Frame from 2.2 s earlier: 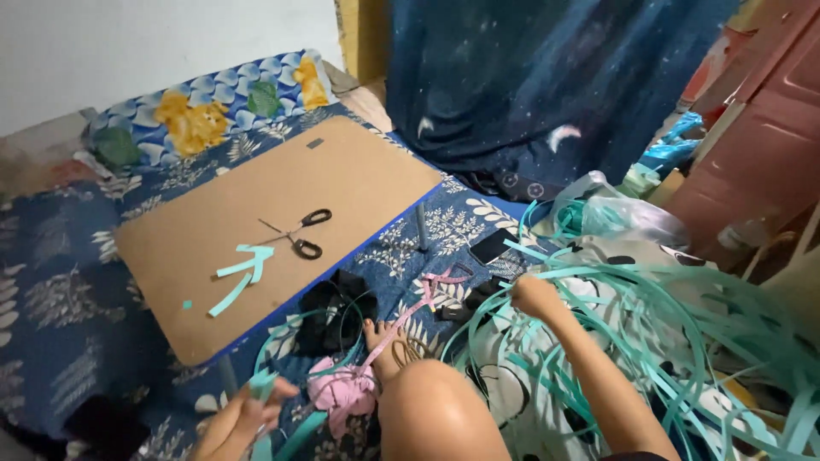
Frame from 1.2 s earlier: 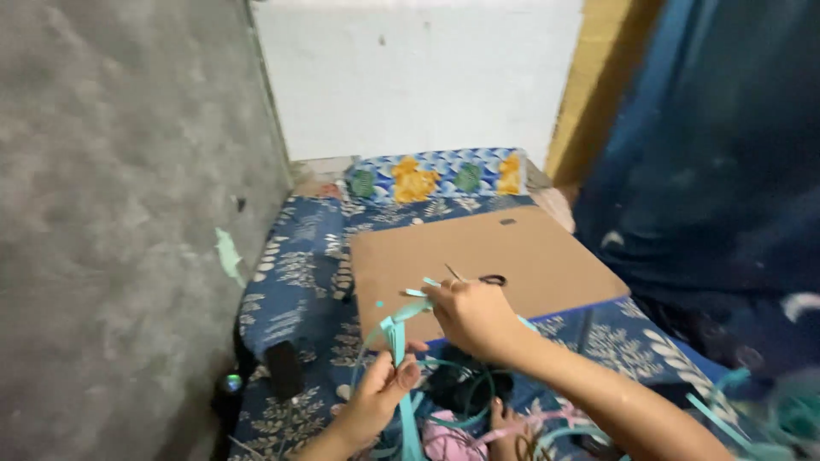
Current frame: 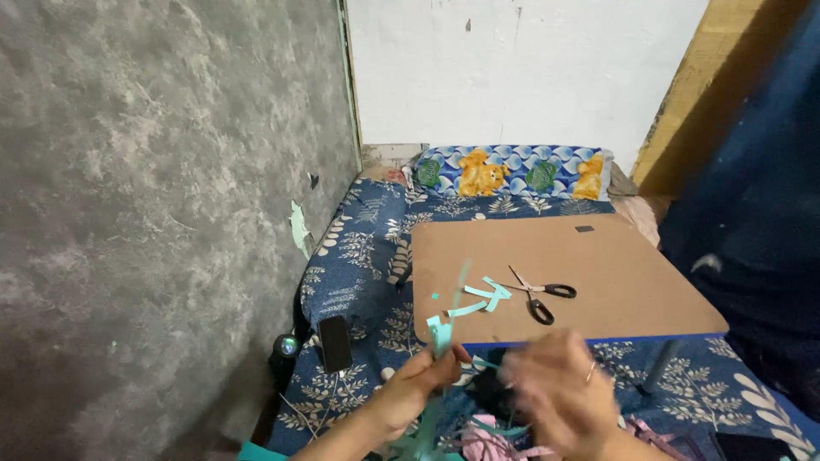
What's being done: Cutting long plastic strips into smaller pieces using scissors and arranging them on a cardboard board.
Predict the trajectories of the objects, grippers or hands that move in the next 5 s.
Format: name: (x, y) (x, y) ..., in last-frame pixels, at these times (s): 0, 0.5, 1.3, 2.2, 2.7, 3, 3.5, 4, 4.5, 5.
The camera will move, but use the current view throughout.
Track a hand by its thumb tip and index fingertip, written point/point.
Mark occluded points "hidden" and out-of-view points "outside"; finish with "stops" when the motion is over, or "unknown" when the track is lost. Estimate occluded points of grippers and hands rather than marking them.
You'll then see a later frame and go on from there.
bundle of long teal plastic strips: (433, 403) (441, 399) (439, 413) (445, 406) (449, 405) (451, 405) (447, 398) (442, 404) (450, 386) (460, 377)
single long teal plastic strip: (448, 327) (483, 359) hidden hidden hidden hidden hidden hidden hidden hidden
left hand: (452, 352)/(467, 360) (452, 350)/(469, 337) (458, 351)/(470, 329) (455, 351)/(472, 353) (450, 350)/(455, 373) (449, 351)/(450, 375) (452, 348)/(447, 379) (453, 353)/(452, 381) (458, 354)/(460, 392) (463, 346)/(473, 378)
right hand: (515, 376)/(515, 379) (492, 330)/(493, 326) (460, 348)/(459, 316) (464, 348)/(458, 322) (460, 345)/(457, 322) (457, 343)/(455, 326) (478, 340)/(470, 330) (472, 346)/(466, 337) (473, 347)/(475, 352) (483, 341)/(478, 340)

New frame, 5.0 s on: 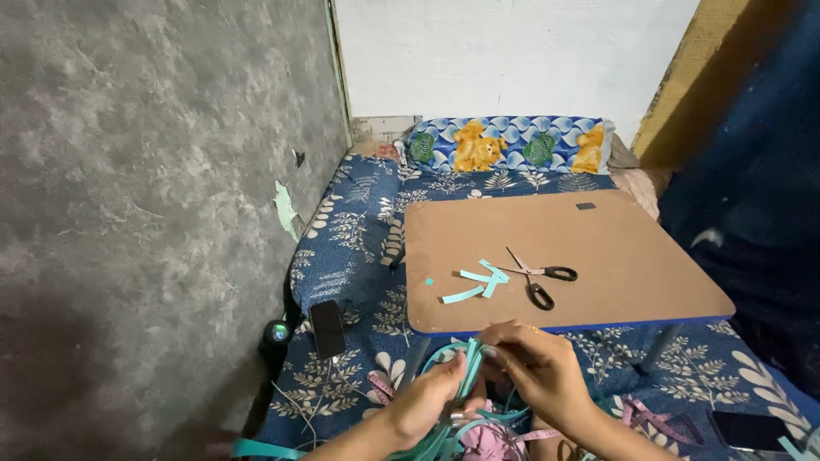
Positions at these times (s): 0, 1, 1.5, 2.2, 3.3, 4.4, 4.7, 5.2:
bundle of long teal plastic strips: (464, 388) (439, 360) (420, 314) (464, 363) (392, 323) (374, 327) (375, 327) (389, 358)
left hand: (467, 351)/(478, 386) (439, 316)/(465, 335) (330, 161)/(368, 181) (425, 208)/(464, 225) (275, 231)/(313, 234) (211, 246)/(215, 243) (198, 238)/(204, 251) (135, 274)/(113, 274)
right hand: (490, 349)/(484, 348) (459, 345)/(447, 308) (433, 348)/(411, 331) (455, 329)/(445, 295) (423, 370)/(410, 339) (480, 377)/(475, 391) (481, 369)/(480, 387) (505, 365)/(472, 350)

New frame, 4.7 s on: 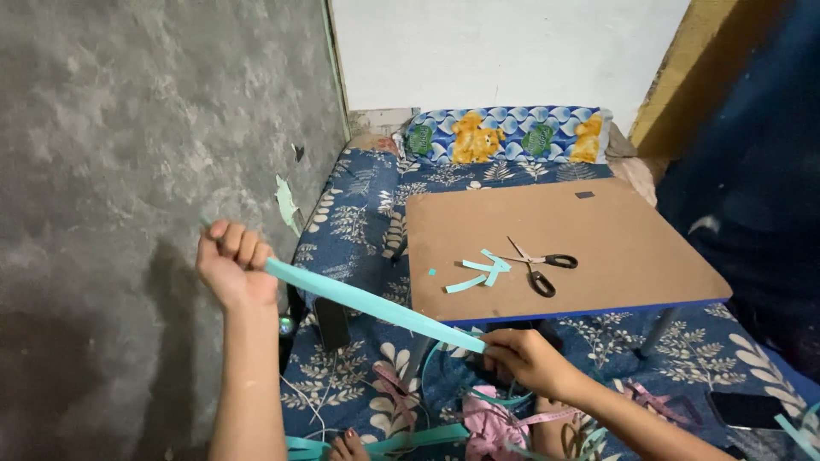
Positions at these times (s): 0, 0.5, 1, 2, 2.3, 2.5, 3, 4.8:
bundle of long teal plastic strips: (384, 310) (397, 340) (421, 412) outside outside outside outside hidden
left hand: (210, 225)/(216, 238) (147, 262)/(126, 263) (468, 379)/(471, 373) unknown
right hand: (486, 349)/(486, 366) (510, 345)/(478, 331) (474, 358)/(469, 355) (369, 362)/(361, 349) (340, 339)/(330, 320) (335, 339)/(327, 312) (330, 334)/(331, 308) (350, 322)/(353, 306)

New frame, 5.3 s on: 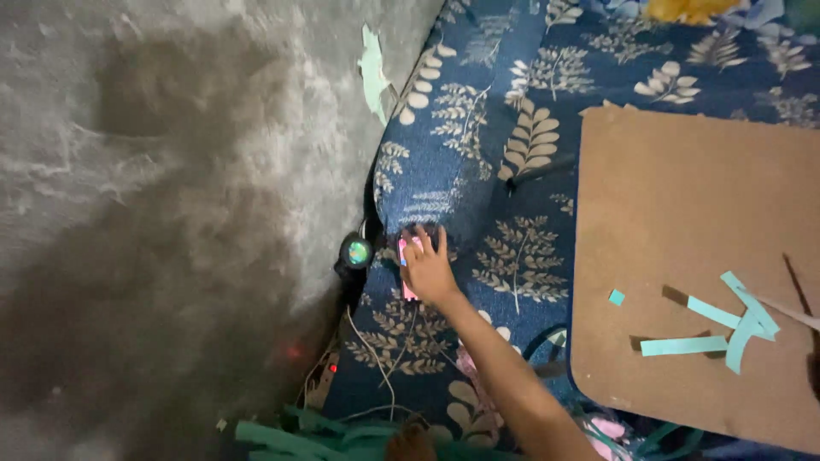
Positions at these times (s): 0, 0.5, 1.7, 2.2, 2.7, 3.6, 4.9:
bundle of long teal plastic strips: hidden (320, 446) (313, 444) outside outside outside outside
black smartphone with charging cable: (413, 265) (413, 265) (403, 254) (418, 245) (419, 256) stops
right hand: (400, 266)/(407, 254) (425, 310)/(432, 312) (418, 255)/(445, 244) (404, 277)/(443, 238) outside outside outside

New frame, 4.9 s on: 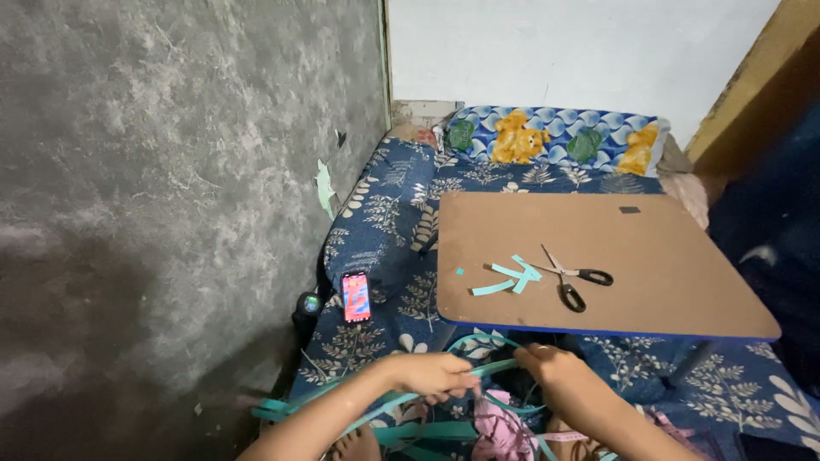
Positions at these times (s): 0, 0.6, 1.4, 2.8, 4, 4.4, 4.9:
bundle of long teal plastic strips: (480, 371) (480, 394) (459, 401) (479, 351) (445, 418) (434, 418) (442, 424)
left hand: (477, 379)/(475, 398) (412, 407)/(412, 410) (436, 407)/(414, 417) (433, 324)/(433, 328) (488, 345)/(475, 360) (488, 351)/(486, 357) (489, 354)/(498, 352)
right hand: (555, 379)/(514, 356) (603, 403)/(581, 415) (494, 406)/(498, 415) (489, 365)/(479, 376) (482, 361)/(468, 325) (477, 365)/(460, 341) (483, 350)/(468, 327)

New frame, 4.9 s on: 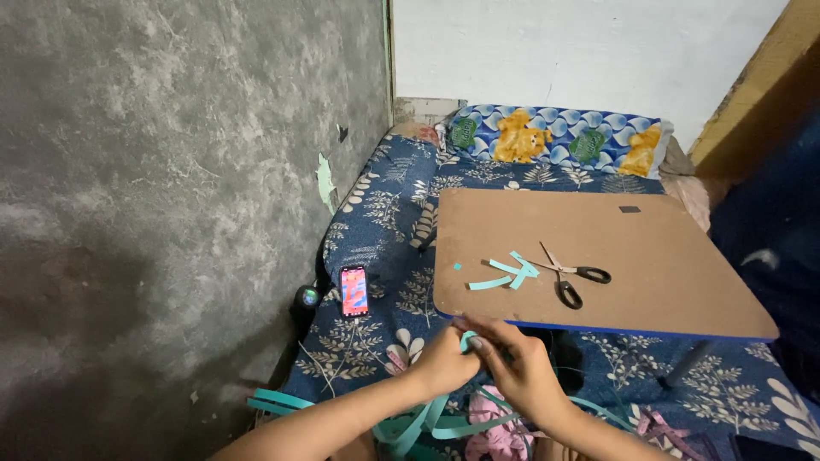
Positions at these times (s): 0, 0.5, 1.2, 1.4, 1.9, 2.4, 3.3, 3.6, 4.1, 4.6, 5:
bundle of long teal plastic strips: (432, 412) (443, 405) (462, 345) (467, 345) (462, 339) (458, 353) (438, 343) (443, 353) (425, 347) (418, 320) (407, 347)
left hand: (482, 345)/(491, 344) (473, 343)/(495, 334) (441, 300)/(461, 297) (453, 313)/(479, 304) (442, 290)/(455, 294) (440, 297)/(449, 313) (368, 267)/(384, 278) (352, 272)/(368, 296) (312, 281)/(332, 297) (306, 242)/(313, 259) (309, 296)/(312, 300)
right hand: (475, 340)/(461, 317) (473, 334)/(456, 324) (461, 342)/(454, 357) (463, 340)/(457, 358) (463, 344)/(458, 359) (456, 349)/(459, 370) (461, 373)/(462, 384) (484, 386)/(474, 388) (484, 383)/(476, 383) (482, 349)/(479, 353) (474, 378)/(462, 378)

